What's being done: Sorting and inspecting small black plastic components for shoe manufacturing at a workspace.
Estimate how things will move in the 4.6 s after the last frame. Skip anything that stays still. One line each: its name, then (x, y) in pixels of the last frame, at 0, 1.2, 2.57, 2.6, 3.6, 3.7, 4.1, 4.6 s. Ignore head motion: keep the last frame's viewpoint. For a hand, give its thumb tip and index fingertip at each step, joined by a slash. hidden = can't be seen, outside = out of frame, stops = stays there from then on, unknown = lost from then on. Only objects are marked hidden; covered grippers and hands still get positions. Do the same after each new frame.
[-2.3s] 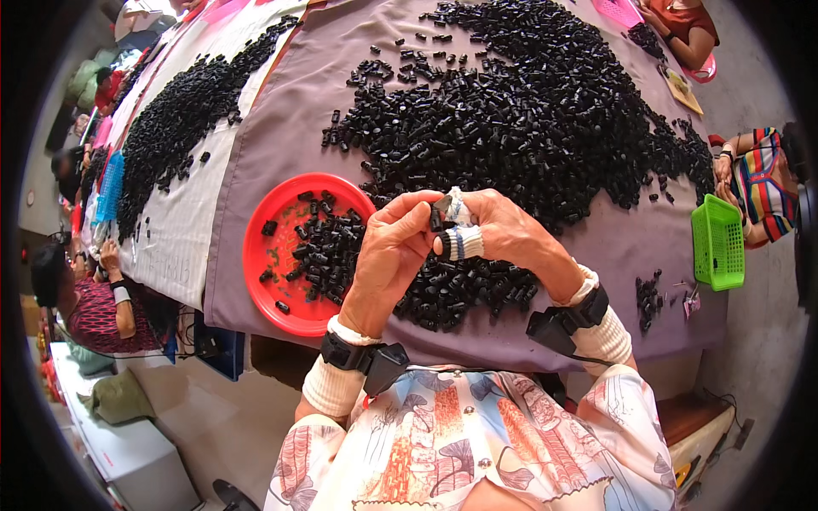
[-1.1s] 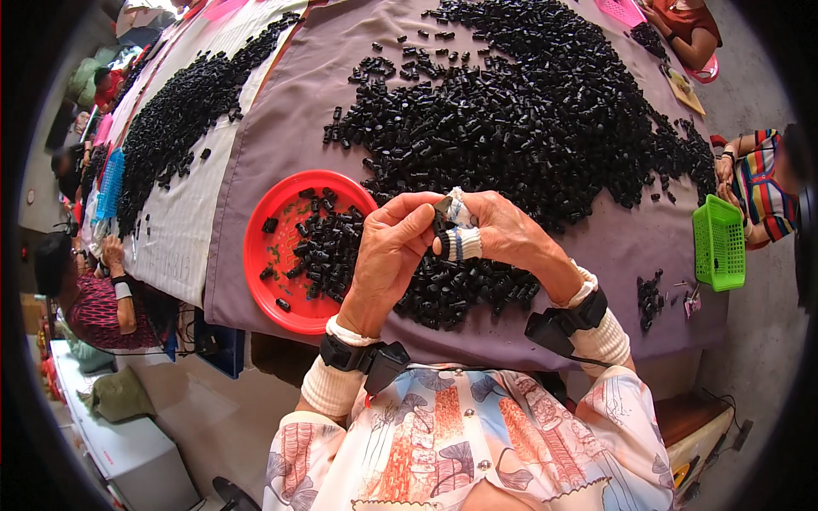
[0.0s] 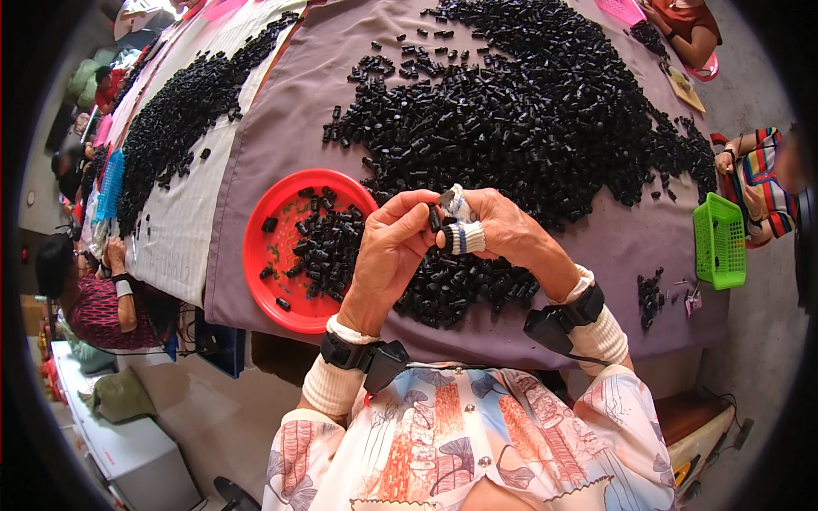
small metal trimming blade: (446, 199) (427, 216) (450, 200) (458, 194) (459, 193) (450, 193) (450, 185) (449, 196)
small black plastic component: (435, 218) (422, 234) (391, 235) (372, 240) hidden hidden hidden hidden
left hand: (414, 207)/(429, 193) (407, 215)/(421, 209) (375, 221)/(385, 213) (361, 222)/(369, 215) (405, 208)/(417, 189) (401, 212)/(412, 191) (408, 215)/(421, 202) (418, 208)/(429, 191)
right hand: (438, 242)/(448, 236) (425, 260)/(439, 239) (446, 233)/(446, 235) (456, 223)/(449, 226) (444, 236)/(445, 216) (433, 236)/(433, 218) (437, 222)/(437, 203) (437, 233)/(446, 218)

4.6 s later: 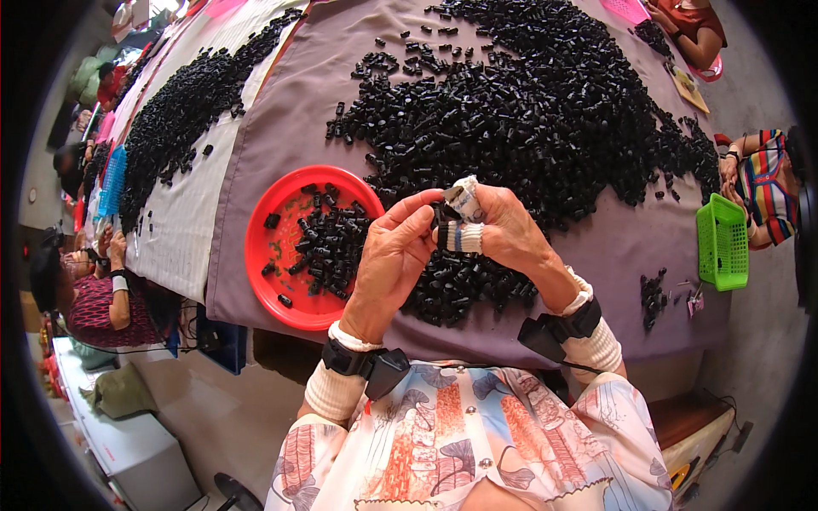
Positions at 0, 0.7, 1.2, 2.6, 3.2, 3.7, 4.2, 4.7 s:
small metal trimming blade: (452, 194) (443, 210) (446, 215) (434, 208) stops
small black plastic component: (438, 213) (438, 228) (441, 232) (422, 226) (428, 230) (433, 232) (430, 230) (429, 222)
left hand: (421, 206)/(433, 189) (422, 211)/(435, 198) (432, 212)/(443, 201) (402, 214)/(418, 200) (411, 214)/(425, 200) stops
right hand: (440, 232)/(450, 216) (442, 249)/(451, 234) (441, 249)/(451, 239) (422, 250)/(439, 241) (431, 253)/(448, 236) (432, 252)/(451, 235) (434, 248)/(448, 237) (429, 246)/(453, 247)

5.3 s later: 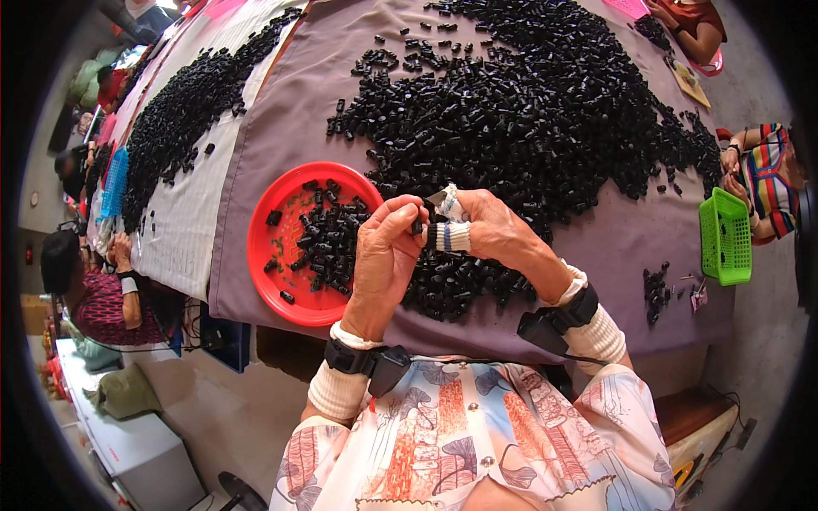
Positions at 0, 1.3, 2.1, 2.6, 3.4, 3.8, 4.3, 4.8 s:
small metal trimming blade: (437, 198) (483, 168) (487, 178) (427, 171) (457, 163) (476, 166) (468, 172) (457, 188)
small black plastic component: hidden hidden (435, 199) (403, 184) (435, 181) (447, 197) (446, 194) (451, 203)
left hand: (406, 208)/(413, 197) (339, 219)/(343, 210) (427, 198)/(435, 185) (381, 176)/(404, 163) (419, 174)/(431, 157) (427, 175)/(438, 168) (425, 182)/(440, 170) (434, 185)/(448, 173)
right hand: (428, 238)/(446, 236) (489, 179)/(478, 182) (485, 204)/(482, 200) (420, 209)/(434, 202) (451, 199)/(450, 171) (466, 200)/(462, 173) (461, 199)/(463, 191) (451, 224)/(471, 214)

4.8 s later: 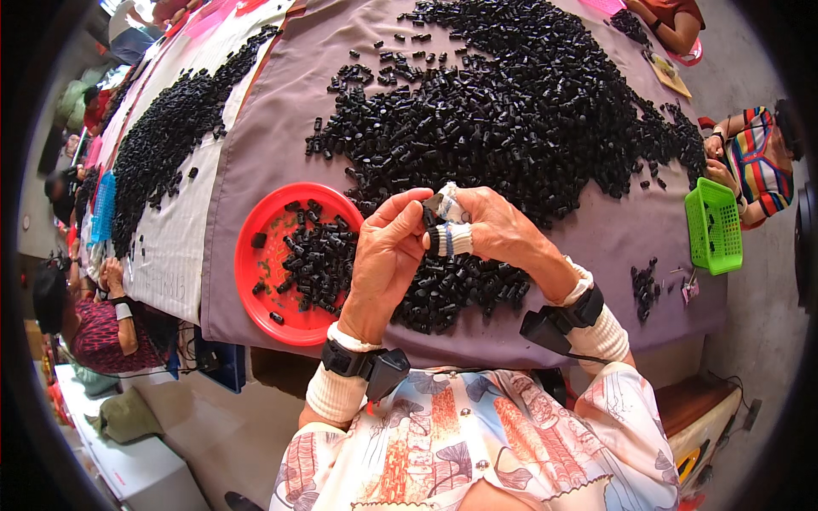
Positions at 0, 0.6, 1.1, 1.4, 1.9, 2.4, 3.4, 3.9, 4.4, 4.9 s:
small metal trimming blade: (433, 203) (434, 209) (434, 206) (435, 209) (435, 212) (438, 201) (423, 211) (447, 177) (467, 192) (447, 191)
left hand: (410, 202)/(423, 189) (415, 204)/(427, 193) (412, 204)/(427, 194) (414, 207)/(427, 195) (416, 211)/(427, 200) (410, 209)/(424, 197) (403, 211)/(415, 200) (321, 235)/(317, 222) (427, 209)/(422, 200) (394, 199)/(407, 194)
right hand: (428, 240)/(449, 228) (426, 245)/(446, 231) (427, 247)/(447, 231) (428, 248)/(449, 232) (429, 247)/(442, 232) (426, 243)/(442, 236) (421, 250)/(438, 231) (457, 204)/(441, 189) (475, 216)/(467, 192) (446, 221)/(443, 199)

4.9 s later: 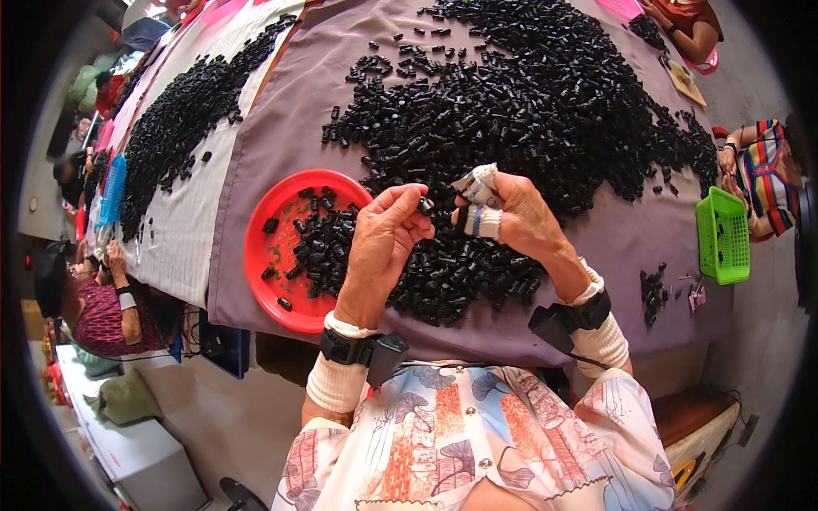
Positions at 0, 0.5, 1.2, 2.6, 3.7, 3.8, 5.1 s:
small metal trimming blade: (461, 185) (464, 178) (462, 181) (446, 196) (449, 197) (448, 199) (442, 204)
small black plastic component: (426, 206) (438, 204) (442, 200) (434, 210) (438, 214) stops
left hand: (408, 190)/(421, 186) (413, 197)/(428, 195) (420, 193)/(434, 191) (418, 204)/(431, 183) (422, 204)/(439, 192) stops
right hand: (459, 215)/(457, 192) (453, 209)/(454, 204) (458, 213)/(459, 214) (437, 235)/(457, 228) stops

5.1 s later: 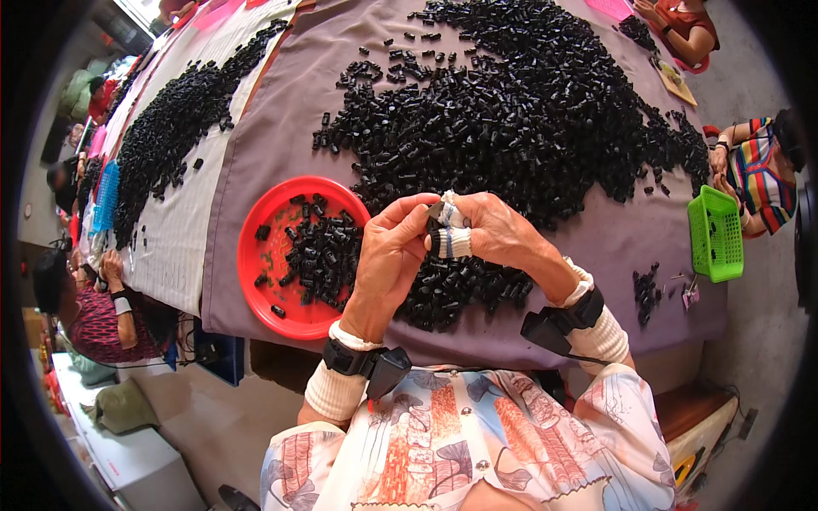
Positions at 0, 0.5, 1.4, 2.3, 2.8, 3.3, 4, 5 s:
small metal trimming blade: (436, 210) (495, 158) (458, 193) (460, 195) (450, 192) (444, 179) (445, 185) (433, 202)
small black plastic component: hidden hidden (421, 213) (445, 217) (434, 212) (439, 204) (424, 205) (425, 216)
left hand: (419, 207)/(433, 196) (317, 222)/(315, 211) (407, 206)/(420, 192) (430, 212)/(433, 207) (419, 207)/(428, 194) (428, 215)/(431, 195) (404, 196)/(422, 186) (403, 205)/(423, 191)
right hand: (430, 244)/(447, 233) (499, 172)/(492, 177) (452, 225)/(456, 213) (456, 225)/(457, 224) (438, 227)/(441, 200) (442, 213)/(441, 202) (433, 225)/(441, 210) (427, 244)/(445, 229)

